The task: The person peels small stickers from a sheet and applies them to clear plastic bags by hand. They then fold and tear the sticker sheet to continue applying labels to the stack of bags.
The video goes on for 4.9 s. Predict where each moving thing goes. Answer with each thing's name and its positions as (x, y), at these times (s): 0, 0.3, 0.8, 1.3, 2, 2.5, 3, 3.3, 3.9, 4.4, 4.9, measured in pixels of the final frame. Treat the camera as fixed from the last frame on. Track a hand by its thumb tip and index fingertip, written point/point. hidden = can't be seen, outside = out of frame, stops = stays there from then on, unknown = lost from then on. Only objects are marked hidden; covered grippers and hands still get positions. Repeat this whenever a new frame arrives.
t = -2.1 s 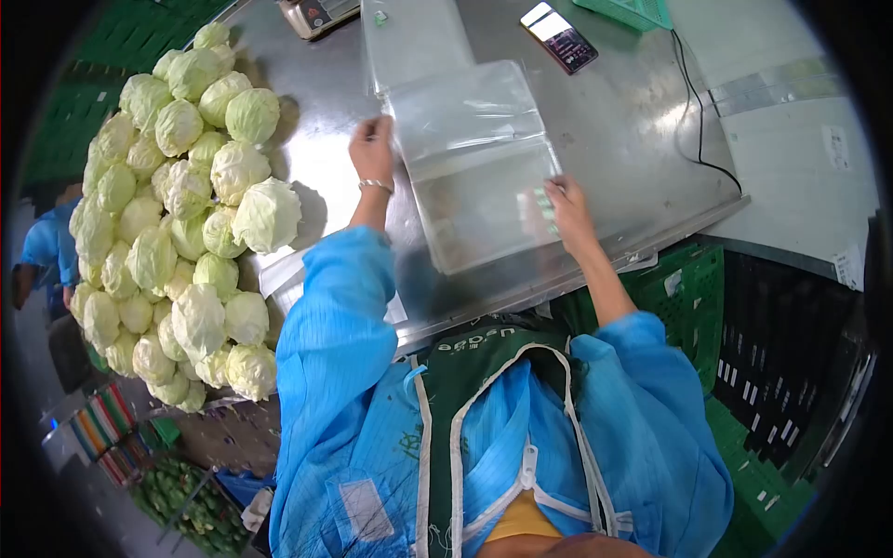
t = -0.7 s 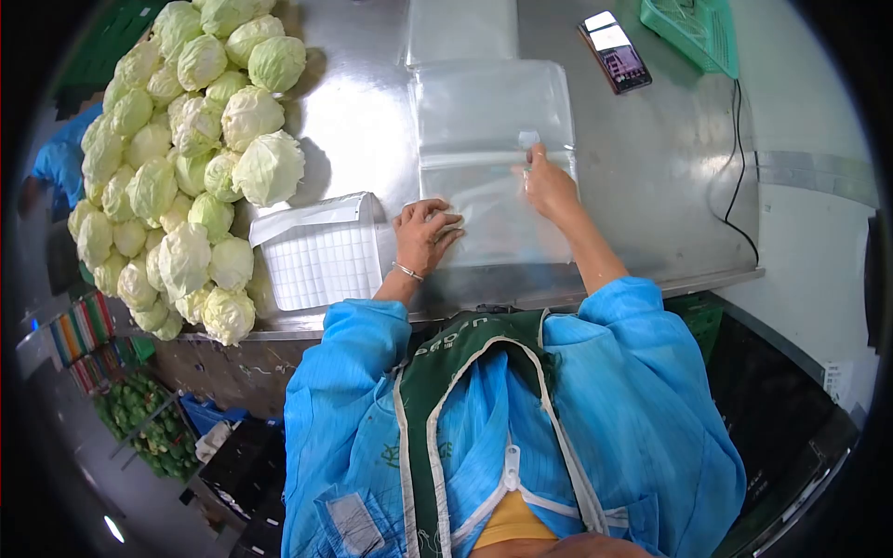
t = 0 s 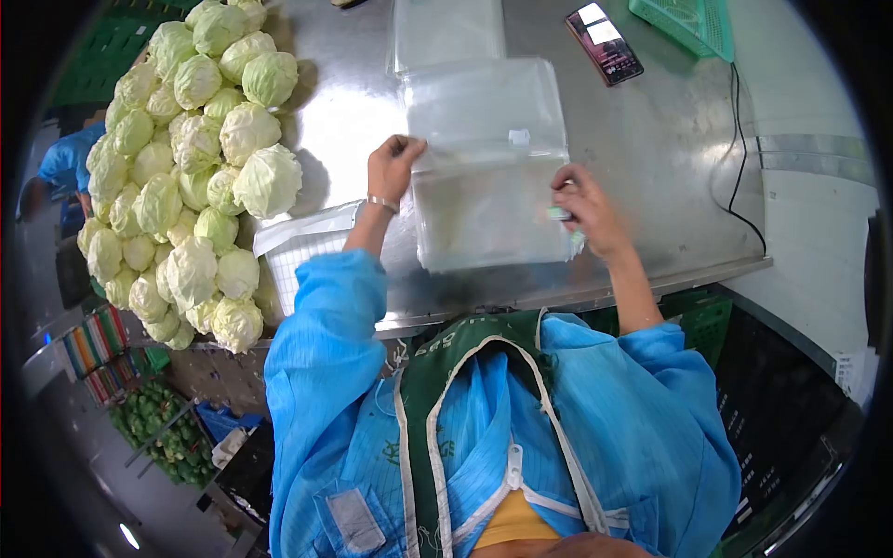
sheet of green and white stickers: (304, 254) (304, 254) (304, 254) (304, 254) (304, 254) (304, 254) (273, 293) (294, 298) (313, 306) (310, 319) (311, 318)
clear plastic bag: (486, 128) (482, 108) (482, 108) (482, 108) hidden hidden hidden hidden hidden hidden hidden
clear plastic bag: hidden hidden hidden (493, 208) (487, 140) (477, 109) stops
bunch of small green stickers: (561, 216) (529, 185) (559, 185) (519, 174) hidden hidden hidden hidden hidden hidden hidden
bunch of small green stickers: hidden hidden hidden hidden hidden hidden (282, 235) (308, 250) (333, 257) (340, 253) (335, 248)
left hand: (422, 142)/(417, 148) (363, 119)/(361, 116) (443, 208)/(437, 201) (454, 234)/(455, 206) (424, 135)/(416, 134) (292, 219)/(292, 198) (275, 256)/(257, 236) (299, 263)/(294, 236) (320, 265)/(316, 252) (336, 257)/(335, 250) (340, 243)/(338, 238)
right hand: (558, 199)/(556, 189) (526, 169)/(529, 158) (551, 147)/(565, 136) (525, 173)/(516, 159) (620, 175)/(622, 180) (482, 228)/(480, 239) (349, 238)/(361, 242) (390, 257)/(388, 251) (410, 246)/(416, 238) (364, 247)/(357, 227) (356, 238)/(353, 234)

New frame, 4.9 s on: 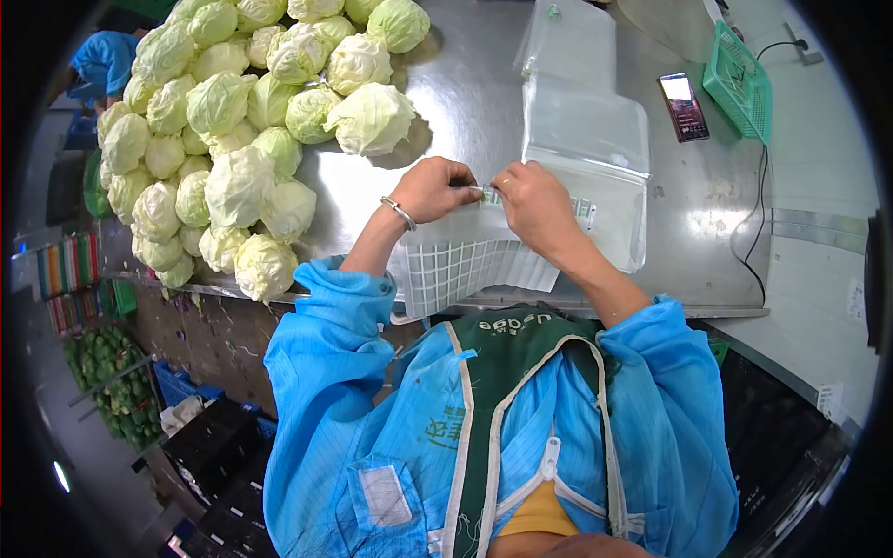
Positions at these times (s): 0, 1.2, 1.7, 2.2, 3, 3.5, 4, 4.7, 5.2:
sheet of green and white stickers: (472, 251) (481, 158) stops
clear plastic bag: (603, 216) (603, 216) (597, 131) (591, 123) hidden hidden hidden hidden hidden
clear plastic bag: hidden hidden hidden hidden hidden hidden (588, 209) (609, 184) (587, 215)
bunch of small green stickers: (490, 194) (614, 200) (629, 206) (628, 213) (617, 209) (617, 205) (622, 187) hidden hidden
left hand: (476, 195)/(468, 192) (546, 241)/(553, 225) (520, 89)/(518, 90) (545, 222)/(543, 213) (542, 241)/(556, 215) (534, 230)/(541, 217) (551, 205)/(558, 178) (571, 151)/(564, 159) (558, 182)/(553, 187)
right hand: (504, 193)/(499, 189) (612, 197)/(619, 206) (629, 201)/(634, 195) (629, 191)/(636, 194) (627, 181)/(628, 181) (656, 176)/(644, 178) (642, 168)/(630, 169) (709, 204)/(693, 194) (699, 221)/(687, 214)

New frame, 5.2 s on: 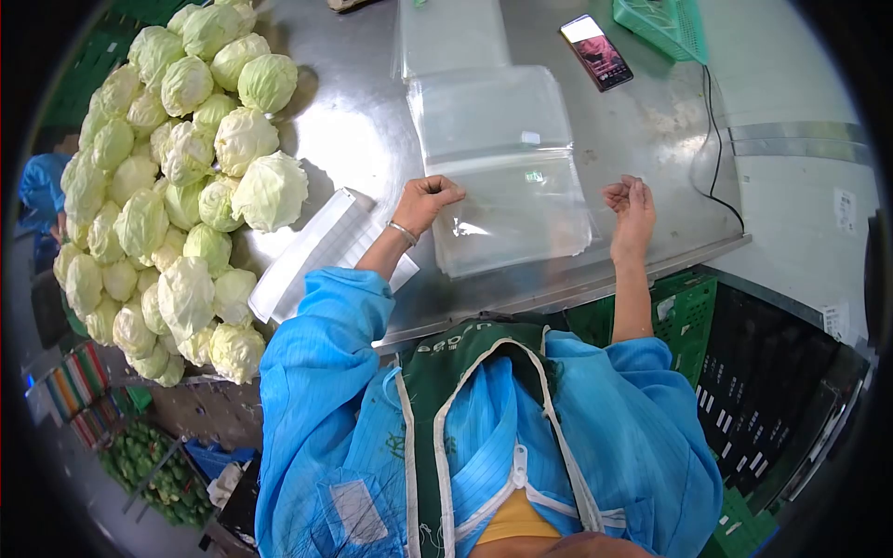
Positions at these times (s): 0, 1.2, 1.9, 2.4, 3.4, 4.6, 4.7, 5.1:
sheet of green and white stickers: (318, 251) (270, 331) (326, 336) (326, 344) (332, 350) (299, 262) stops
clear plastic bag: (511, 212) (487, 112) (487, 112) (487, 112) (487, 112) hidden hidden hidden
clear plastic bag: hidden (510, 210) (510, 210) (510, 210) (510, 210) (493, 126) (488, 113) (488, 113)
bunch of small green stickers: hidden (347, 236) (395, 245) (399, 230) (408, 246) (592, 188) (559, 193) (554, 195)
left hand: (463, 194)/(461, 199) (282, 266)/(263, 245) (365, 261)/(357, 255) (381, 241)/(374, 240) (385, 230)/(379, 235) (428, 133)/(425, 133) (394, 112)/(383, 108) (467, 248)/(471, 229)
right hand: (637, 183)/(621, 178) (384, 254)/(387, 251) (421, 251)/(420, 239) (414, 223)/(400, 214) (417, 249)/(409, 243) (618, 165)/(598, 151) (574, 176)/(564, 163) (561, 174)/(564, 158)

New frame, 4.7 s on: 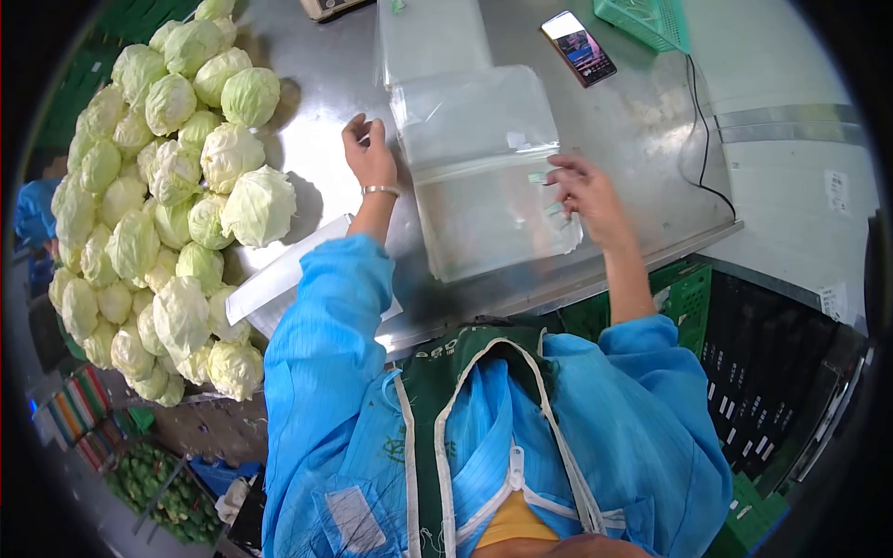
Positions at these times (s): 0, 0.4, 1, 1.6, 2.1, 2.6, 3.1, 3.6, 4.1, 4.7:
sheet of green and white stickers: (283, 276) (283, 276) (283, 276) (283, 276) (283, 276) (283, 276) (283, 276) (283, 276) (266, 328) (259, 329)
clear plastic bag: (495, 219) (495, 219) (489, 156) (471, 117) (471, 117) hidden hidden hidden hidden hidden
clear plastic bag: hidden hidden (498, 221) (498, 221) (497, 213) (471, 117) (471, 117) hidden hidden hidden
clear plastic bag: hidden hidden hidden hidden hidden (494, 218) (504, 215) (473, 131) (428, 137) (428, 137)
bunch of small green stickers: (547, 193) (542, 195) (603, 208) (541, 190) (595, 193) (528, 174) hidden hidden hidden hidden
left hand: (378, 121)/(366, 117) (458, 252)/(461, 234) (424, 164)/(423, 160) (452, 250)/(455, 233) (453, 222)/(446, 214) (458, 246)/(457, 226) (456, 219)/(448, 221) (410, 138)/(411, 140) (283, 280)/(268, 269) (246, 322)/(289, 325)
right hand: (562, 175)/(551, 163) (549, 173)/(550, 157) (609, 167)/(598, 151) (555, 148)/(555, 135) (649, 149)/(622, 133) (550, 146)/(546, 137) (620, 163)/(602, 155) (623, 178)/(608, 170) (362, 222)/(368, 241) (430, 282)/(411, 269)

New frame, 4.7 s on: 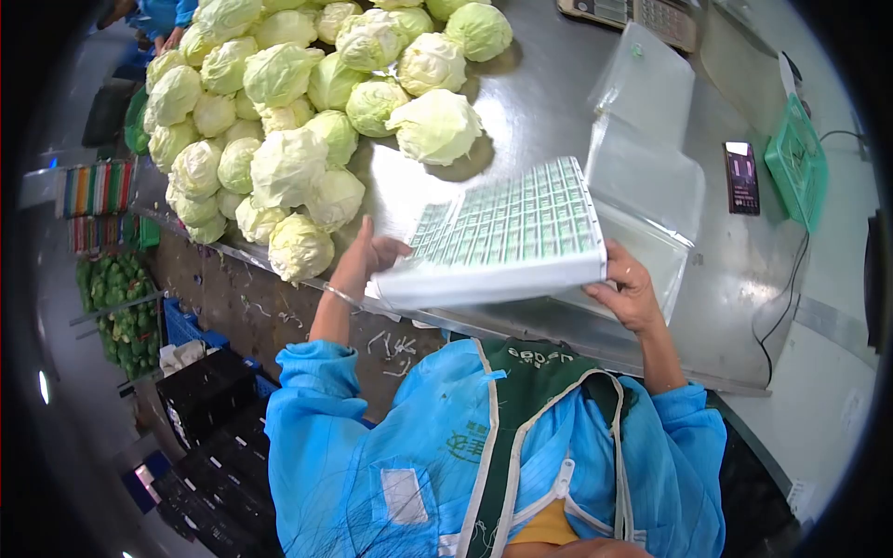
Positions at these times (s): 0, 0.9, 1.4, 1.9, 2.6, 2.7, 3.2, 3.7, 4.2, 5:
sheet of green and white stickers: (500, 237) (531, 202) (588, 208) (586, 269) (614, 298) (597, 305) (600, 297) (619, 303) (624, 304) (692, 315)
left hand: (366, 215)/(401, 246) (429, 246)/(415, 212) (478, 245)/(470, 197) (483, 245)/(481, 226) (555, 260)/(539, 249) (553, 255)/(538, 246) (552, 241)/(542, 234) (543, 237)/(543, 219) (525, 227)/(523, 205) (477, 202)/(475, 194)
right hand: (587, 291)/(580, 272) (625, 238)/(622, 235) (676, 264)/(690, 231) (700, 280)/(707, 277) (591, 284)/(603, 261) (593, 265)/(615, 258) (584, 264)/(595, 250) (612, 269)/(625, 265) (629, 273)/(635, 263) (680, 265)/(684, 270)

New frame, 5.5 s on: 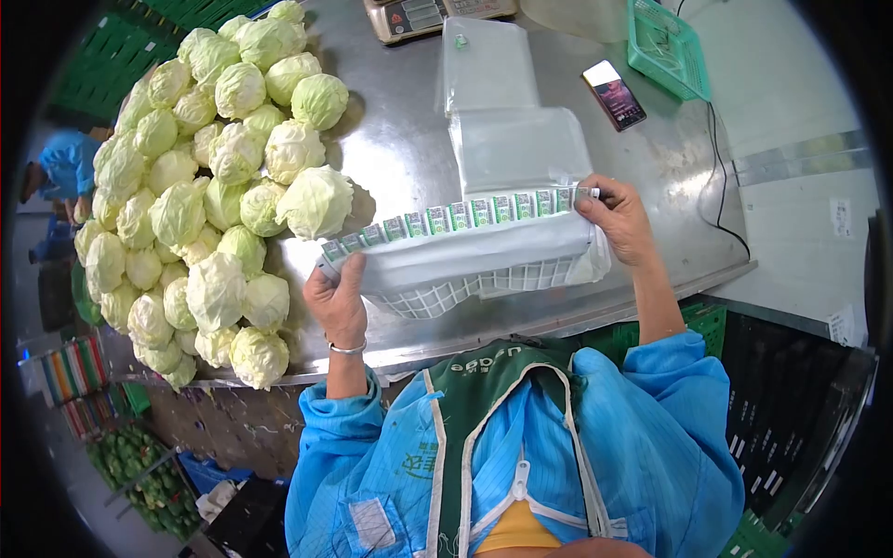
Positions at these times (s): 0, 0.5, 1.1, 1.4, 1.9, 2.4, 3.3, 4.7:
sheet of green and white stickers: (463, 251) (469, 259) (466, 271) (466, 277) (465, 271) (472, 276) (473, 305) (368, 301)
bunch of small green stickers: (458, 216) (470, 236) (452, 244) (449, 243) (443, 240) (436, 234) (421, 267) (574, 227)
left hand: (359, 259)/(353, 250) (386, 262)/(375, 255) (399, 265)/(388, 255) (410, 265)/(399, 251) (425, 255)/(420, 245) (448, 250)/(445, 242) (394, 237)/(407, 238) (481, 266)/(477, 234)
right hand: (572, 209)/(573, 203) (540, 251)/(550, 218) (531, 252)/(541, 238) (536, 257)/(547, 243) (509, 244)/(513, 231) (439, 247)/(446, 220) (426, 269)/(441, 257) (572, 206)/(573, 215)

